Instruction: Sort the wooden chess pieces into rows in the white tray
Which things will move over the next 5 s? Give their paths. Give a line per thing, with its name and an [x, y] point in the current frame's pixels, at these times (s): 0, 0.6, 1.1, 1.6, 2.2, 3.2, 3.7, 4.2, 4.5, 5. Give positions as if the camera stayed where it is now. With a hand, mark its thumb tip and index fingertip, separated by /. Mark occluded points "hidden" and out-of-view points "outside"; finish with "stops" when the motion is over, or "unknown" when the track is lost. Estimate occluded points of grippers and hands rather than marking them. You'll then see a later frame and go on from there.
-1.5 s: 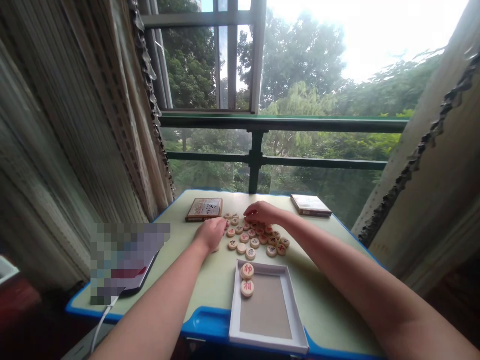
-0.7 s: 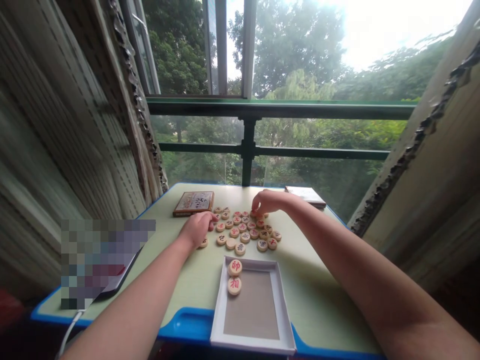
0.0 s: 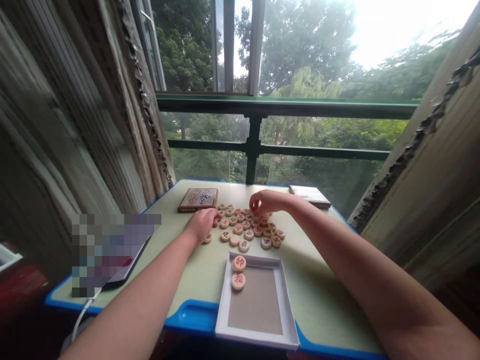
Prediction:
wooden red cannon chess piece: [276, 241] [276, 241] [276, 241] [276, 241] [276, 241] [279, 247] [282, 249] [244, 274] stops
right hand: [255, 216]/[251, 209] [244, 210]/[246, 207] [244, 211]/[243, 209] [246, 210]/[244, 208] [234, 206]/[235, 202] [284, 249]/[277, 246] [290, 260]/[284, 249] [245, 290]/[244, 276] [242, 287]/[241, 274] [244, 290]/[240, 279]

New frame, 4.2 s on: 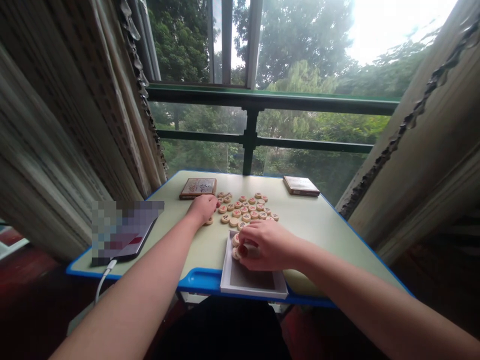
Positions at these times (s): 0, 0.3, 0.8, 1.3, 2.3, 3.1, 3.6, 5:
left hand: [215, 200]/[219, 207] [216, 200]/[219, 207] [216, 200]/[220, 206] [216, 200]/[220, 206] [227, 210]/[223, 208] [223, 206]/[224, 207] [222, 207]/[224, 208] [234, 191]/[235, 187]
right hand: [244, 259]/[243, 248] [242, 256]/[241, 247] [244, 258]/[240, 250] [242, 260]/[241, 249] [274, 202]/[265, 199] [263, 207]/[260, 207] [259, 210]/[254, 209] [273, 207]/[272, 210]

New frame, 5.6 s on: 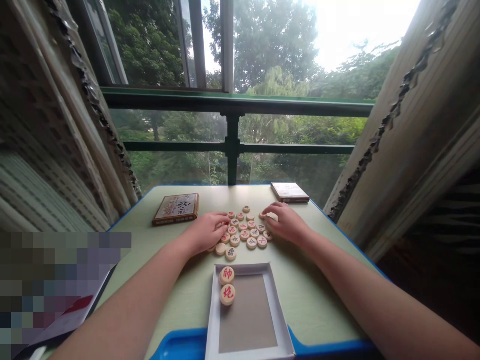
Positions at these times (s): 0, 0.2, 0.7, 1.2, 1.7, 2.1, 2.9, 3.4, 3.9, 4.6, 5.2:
wooden red cannon chess piece: hidden hidden hidden hidden [268, 235] [267, 235] [250, 297] [248, 311] [231, 313] [227, 309] [227, 309]
left hand: [227, 225]/[232, 222] [221, 225]/[232, 222] [209, 219]/[220, 213] [221, 245]/[224, 243] [228, 241]/[219, 244] [228, 240]/[216, 242] [231, 262]/[221, 259] [228, 267]/[215, 267] [227, 260]/[216, 265] [226, 231]/[228, 231] [232, 234]/[235, 234]
right hand: [266, 216]/[261, 216] [257, 228]/[249, 226] [257, 217]/[255, 219] [263, 219]/[254, 221] [266, 211]/[259, 210] [255, 218]/[253, 219] [250, 304]/[246, 301] [258, 314]/[249, 322] [240, 326]/[229, 334] [267, 218]/[260, 216] [267, 218]/[264, 218]

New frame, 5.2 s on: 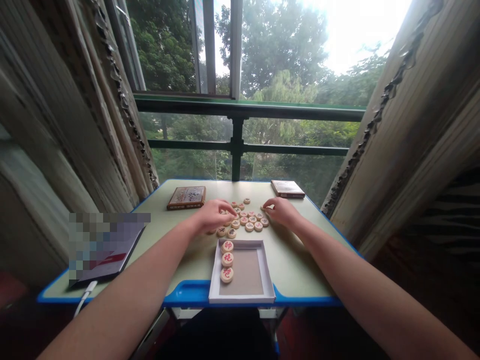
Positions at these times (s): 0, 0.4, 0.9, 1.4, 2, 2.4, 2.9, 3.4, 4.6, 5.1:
left hand: [234, 216]/[237, 217] [225, 211]/[225, 205] [222, 208]/[223, 209] [220, 208]/[224, 207] [217, 208]/[223, 207] [216, 207]/[223, 207] [216, 207]/[222, 206] [215, 207]/[222, 205] [228, 234]/[222, 237] [225, 241]/[223, 244]
right hand: [265, 208]/[263, 209] [262, 209]/[261, 200] [262, 210]/[262, 202] [263, 210]/[262, 208] [261, 210]/[256, 206] [266, 209]/[256, 210] [259, 211]/[257, 210] [258, 210]/[260, 209] [261, 211]/[264, 211] [247, 219]/[243, 216]

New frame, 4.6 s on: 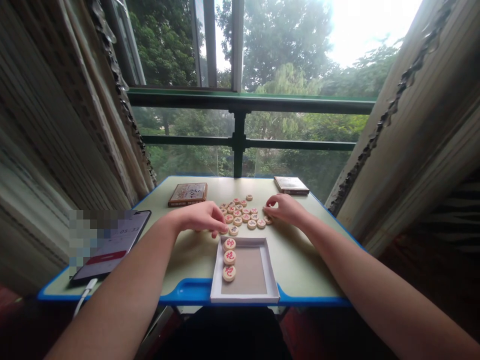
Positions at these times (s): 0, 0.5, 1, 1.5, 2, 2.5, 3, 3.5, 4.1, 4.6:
wooden red chariot chess piece: hidden hidden hidden hidden hidden hidden [225, 210] [235, 205] [243, 207] [245, 210]
left hand: [229, 232]/[224, 235] [227, 239]/[225, 242] [228, 235]/[223, 237] [229, 209]/[230, 209] [216, 205]/[225, 200] [225, 207]/[230, 204] [228, 209]/[229, 210] [237, 204]/[237, 203] [243, 207]/[243, 206] [244, 208]/[242, 208]
right hand: [263, 208]/[266, 209] [249, 217]/[245, 214] [257, 209]/[256, 209] [253, 211]/[251, 207] [265, 206]/[260, 201] [266, 207]/[264, 207] [263, 207]/[263, 205] [258, 204]/[253, 199] [245, 215]/[242, 206] [245, 216]/[243, 209]

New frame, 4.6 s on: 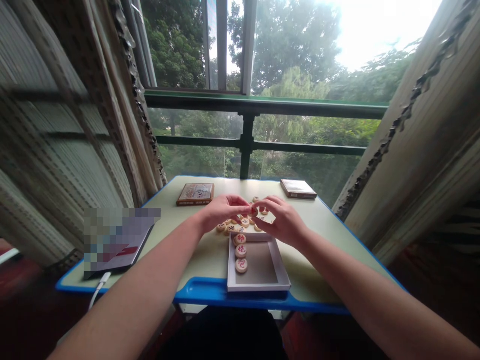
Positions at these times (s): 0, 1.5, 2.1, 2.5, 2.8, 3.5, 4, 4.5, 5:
wooden red chariot chess piece: [253, 212] [241, 262] stops
wooden red chariot chess piece: hidden hidden hidden hidden hidden [254, 245] [259, 274] [253, 280] [249, 280]
left hand: [253, 210]/[250, 210] [244, 205]/[243, 204] [245, 205]/[245, 208] [239, 203]/[242, 205] [249, 206]/[247, 191] [234, 183]/[238, 188] [237, 186]/[235, 195] [235, 183]/[237, 198] [238, 187]/[238, 204]
right hand: [255, 218]/[252, 210] [245, 271]/[241, 261] [246, 273]/[245, 262] [249, 228]/[257, 236] [256, 212]/[254, 200] [254, 249]/[253, 241] [268, 284]/[257, 269] [259, 279]/[257, 276] [258, 282]/[254, 280]

